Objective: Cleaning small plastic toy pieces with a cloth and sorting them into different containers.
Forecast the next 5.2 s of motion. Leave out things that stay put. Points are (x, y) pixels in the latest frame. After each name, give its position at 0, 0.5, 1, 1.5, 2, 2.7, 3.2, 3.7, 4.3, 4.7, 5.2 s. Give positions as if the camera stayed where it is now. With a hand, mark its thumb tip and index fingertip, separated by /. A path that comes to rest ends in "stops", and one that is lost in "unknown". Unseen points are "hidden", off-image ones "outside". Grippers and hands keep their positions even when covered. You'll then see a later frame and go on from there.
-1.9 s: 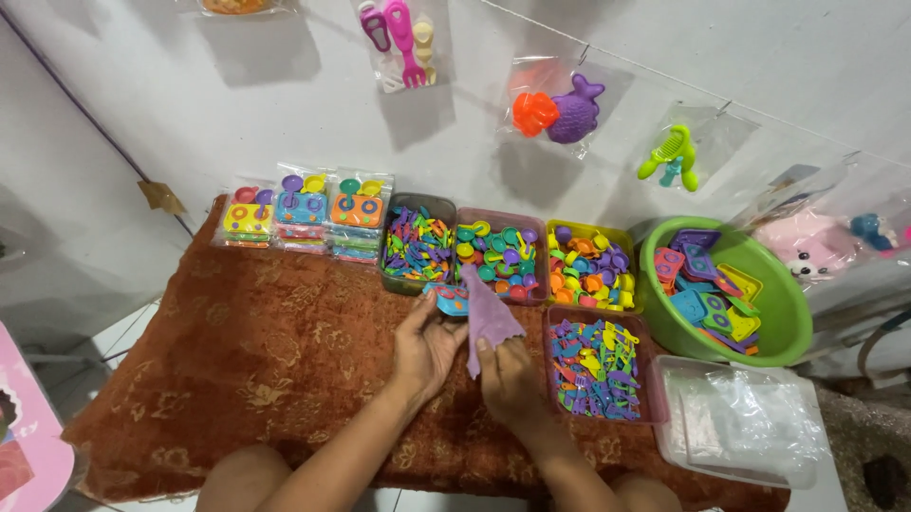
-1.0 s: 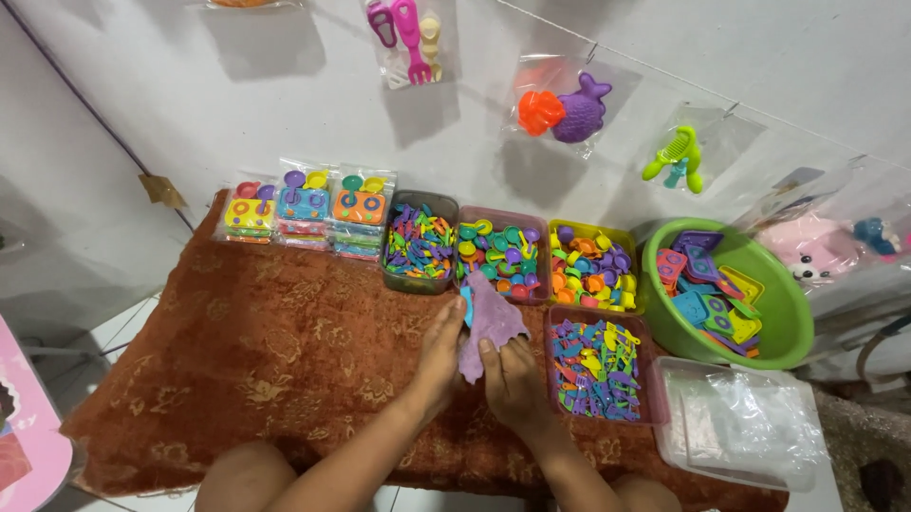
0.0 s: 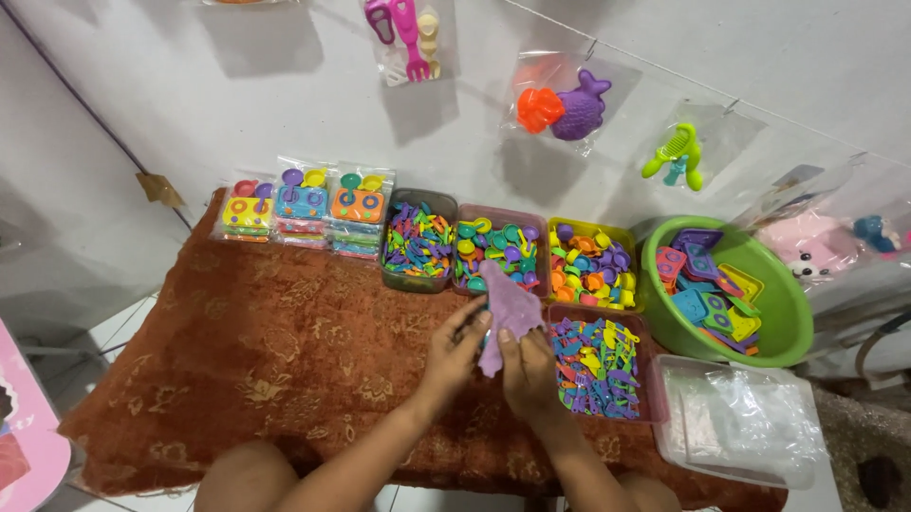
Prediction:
blue toy stove: (485, 316) (473, 309) (486, 323) (462, 310) (470, 322) (466, 317) (474, 319) (477, 322) (463, 312) (465, 313) (475, 319)
left hand: (486, 325)/(486, 300) (487, 323)/(477, 289) (506, 357)/(476, 281) (442, 298)/(461, 280) (456, 307)/(473, 289) (455, 294)/(476, 298) (473, 307)/(483, 302) (475, 309)/(488, 293) (445, 295)/(469, 282) (445, 295)/(471, 292) (466, 302)/(488, 307)
right hand: (505, 338)/(499, 351) (504, 342)/(509, 366) (512, 313)/(512, 355) (493, 328)/(504, 362) (500, 319)/(506, 355) (496, 336)/(506, 367) (508, 342)/(500, 353) (507, 318)/(501, 338) (504, 325)/(507, 354) (507, 323)/(509, 350) (505, 315)/(505, 343)

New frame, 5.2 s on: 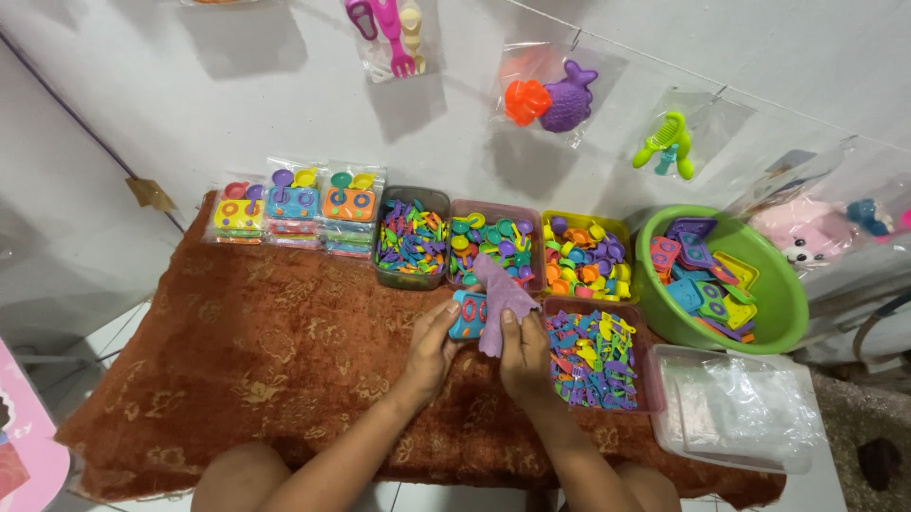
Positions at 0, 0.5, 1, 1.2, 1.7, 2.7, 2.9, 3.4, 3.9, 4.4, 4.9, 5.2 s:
blue toy stove: (468, 314) (478, 305) (488, 317) (465, 307) (453, 291) (462, 299) (454, 298) (456, 296) (440, 290) (464, 301) (472, 307) (455, 306)
purple and white cloth: (503, 300) (499, 307) (501, 295) (493, 297) (479, 303) (491, 305) (487, 305) (482, 307) (501, 308) (486, 334) (469, 343) (488, 336)
left hand: (459, 297)/(481, 302) (492, 325)/(477, 289) (493, 331)/(478, 281) (460, 298)/(464, 268) (453, 301)/(456, 289) (452, 293)/(472, 299) (440, 289)/(464, 294) (444, 287)/(465, 288) (415, 280)/(443, 284) (446, 290)/(466, 292) (461, 308)/(479, 295) (435, 297)/(454, 308)
right hand: (499, 310)/(500, 338) (498, 321)/(507, 357) (502, 313)/(510, 350) (489, 316)/(498, 352) (473, 333)/(479, 347) (490, 339)/(496, 355) (487, 340)/(491, 354) (479, 347)/(482, 358) (527, 303)/(512, 291) (487, 330)/(489, 321) (489, 350)/(464, 323) (498, 331)/(489, 314)

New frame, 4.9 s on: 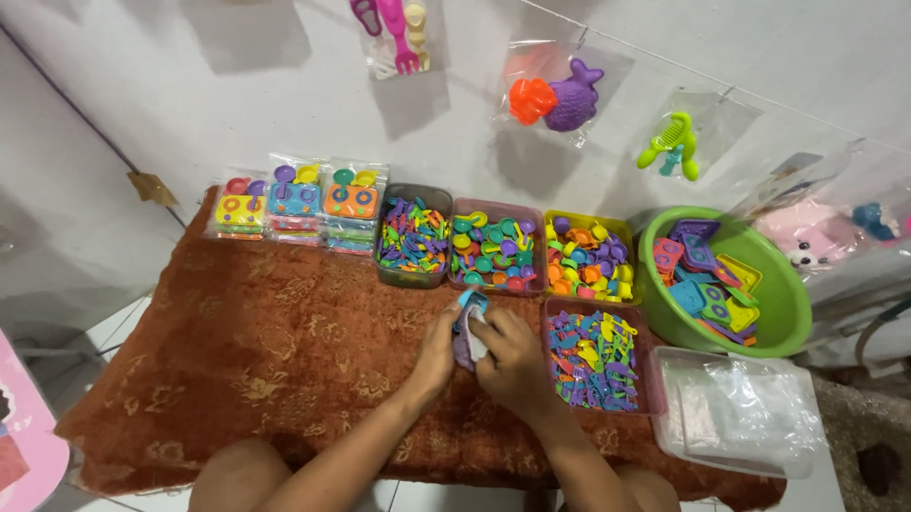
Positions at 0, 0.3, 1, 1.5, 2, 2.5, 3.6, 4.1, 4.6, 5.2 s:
blue toy stove: (473, 304) (455, 303) (471, 310) (467, 315) (467, 315) (473, 310) (467, 329) (464, 328) (454, 305) (448, 315)
purple and white cloth: (470, 340) (488, 333) (476, 342) (483, 337) (481, 332) (495, 332) (484, 331) (481, 333) (470, 336) (478, 329)
left hand: (462, 305)/(479, 292) (436, 294)/(454, 305) (463, 300)/(482, 303) (457, 317)/(484, 294) (456, 314)/(483, 291) (456, 295)/(481, 307) (464, 289)/(478, 334) (468, 289)/(476, 341) (452, 284)/(467, 298) (425, 319)/(462, 279)
right hand: (490, 347)/(464, 320) (499, 328)/(489, 312) (491, 342)/(465, 324) (496, 345)/(479, 310) (489, 338)/(477, 313) (492, 333)/(486, 318) (488, 332)/(477, 325) (487, 335)/(477, 322) (482, 344)/(470, 323) (469, 345)/(467, 312)

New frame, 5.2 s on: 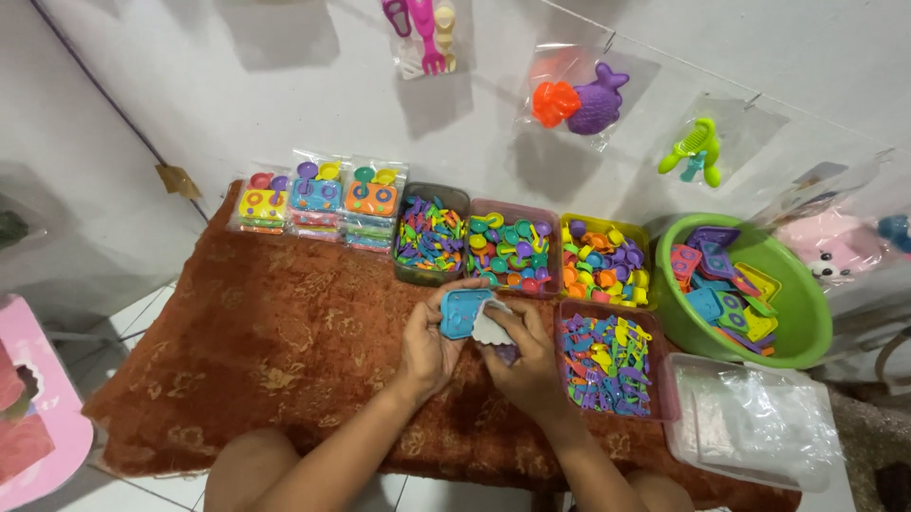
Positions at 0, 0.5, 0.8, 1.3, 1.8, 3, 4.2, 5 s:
blue toy stove: (463, 313) (457, 359) (467, 427) (469, 467) outside outside (451, 489) (458, 468)
purple and white cloth: (492, 329) (489, 381) (487, 455) (474, 503) outside outside outside outside
left hand: (441, 316)/(478, 278) (435, 334)/(464, 329) (451, 431)/(481, 403) (444, 490)/(469, 423) outside/(477, 466) outside/(449, 459) (425, 501)/(451, 435) (427, 474)/(461, 417)
right hand: (482, 344)/(483, 311) (507, 390)/(484, 361) (507, 483)/(480, 429) outside/(468, 499) outside/(470, 502) outside outside outside

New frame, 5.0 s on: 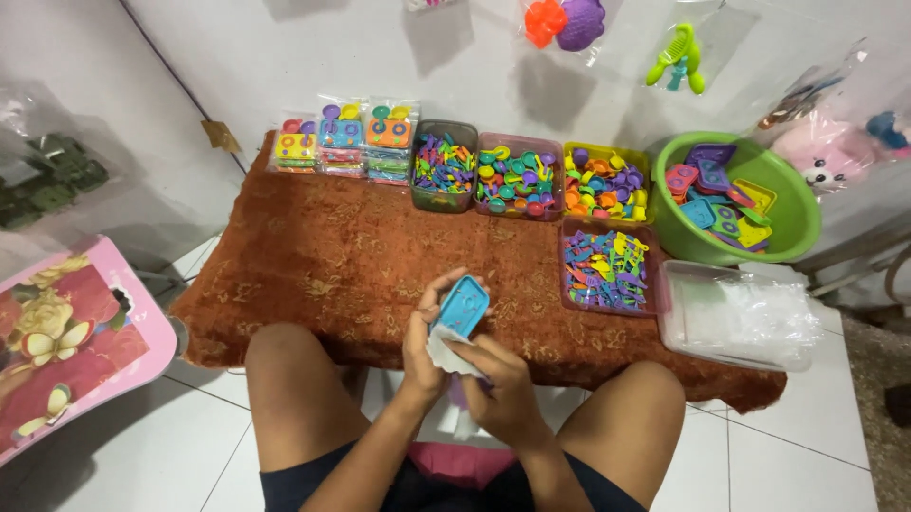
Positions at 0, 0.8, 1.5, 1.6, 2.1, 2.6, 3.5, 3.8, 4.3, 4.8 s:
blue toy stove: (461, 309) (460, 326) (453, 329) (455, 330) (452, 334) (459, 339) (481, 347) (487, 345) (482, 353) (475, 338)
purple and white cloth: (453, 353) (462, 343) (466, 351) (462, 349) (473, 350) (470, 364) (500, 372) (492, 384) (495, 384) (486, 392)
left hand: (435, 310)/(463, 272) (440, 312)/(469, 291) (434, 315)/(463, 295) (438, 317)/(464, 299) (436, 313)/(465, 303) (448, 317)/(476, 310) (473, 336)/(496, 330) (479, 338)/(496, 332) (502, 366)/(504, 336) (485, 350)/(493, 319)
right hand: (468, 380)/(444, 347) (468, 368)/(460, 331) (482, 370)/(459, 340) (474, 368)/(462, 339) (483, 365)/(468, 343) (484, 348)/(480, 348) (487, 355)/(495, 351) (490, 353)/(494, 339) (490, 360)/(494, 351) (486, 360)/(482, 362)

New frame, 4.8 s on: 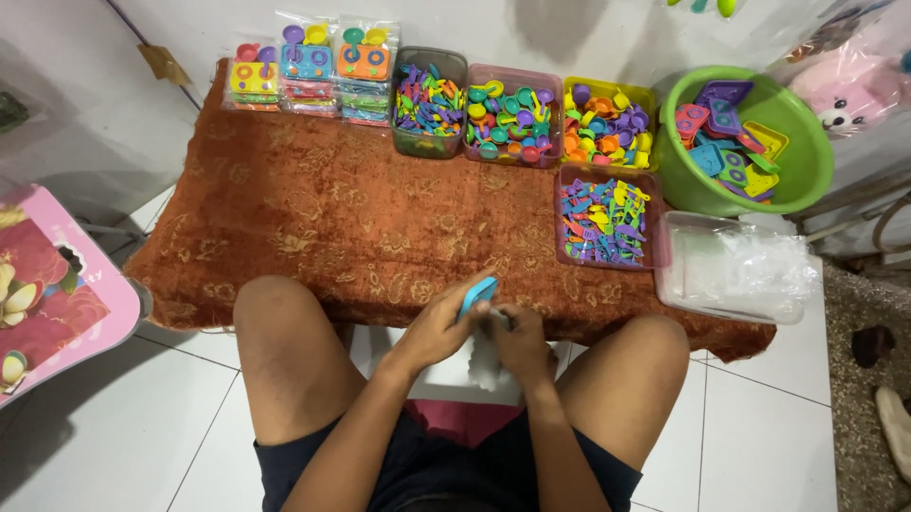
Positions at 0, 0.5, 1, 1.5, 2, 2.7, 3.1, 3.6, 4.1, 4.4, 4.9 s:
blue toy stove: (475, 297) (485, 306) (481, 307) (483, 319) (488, 302) (485, 310) (491, 290) (498, 262) (493, 147) (484, 165) (504, 183)
purple and white cloth: (485, 348) (493, 337) (491, 353) (500, 340) (497, 347) (498, 333) (498, 336) (512, 313) (513, 222) (507, 232) (531, 204)
left hand: (486, 310)/(494, 276) (476, 299)/(490, 304) (473, 295)/(487, 310) (491, 307)/(506, 298) (490, 310)/(498, 285) (486, 300)/(506, 292) (489, 303)/(502, 299) (495, 269)/(509, 249) (498, 147)/(505, 122) (487, 145)/(496, 142) (510, 168)/(520, 162)
right hand: (485, 315)/(481, 318) (489, 316)/(495, 314) (478, 323)/(486, 320) (497, 308)/(498, 301) (499, 312)/(499, 309) (495, 313)/(501, 309) (493, 314)/(498, 307) (506, 274)/(512, 270) (493, 185)/(503, 183) (488, 198)/(495, 193) (518, 174)/(516, 156)

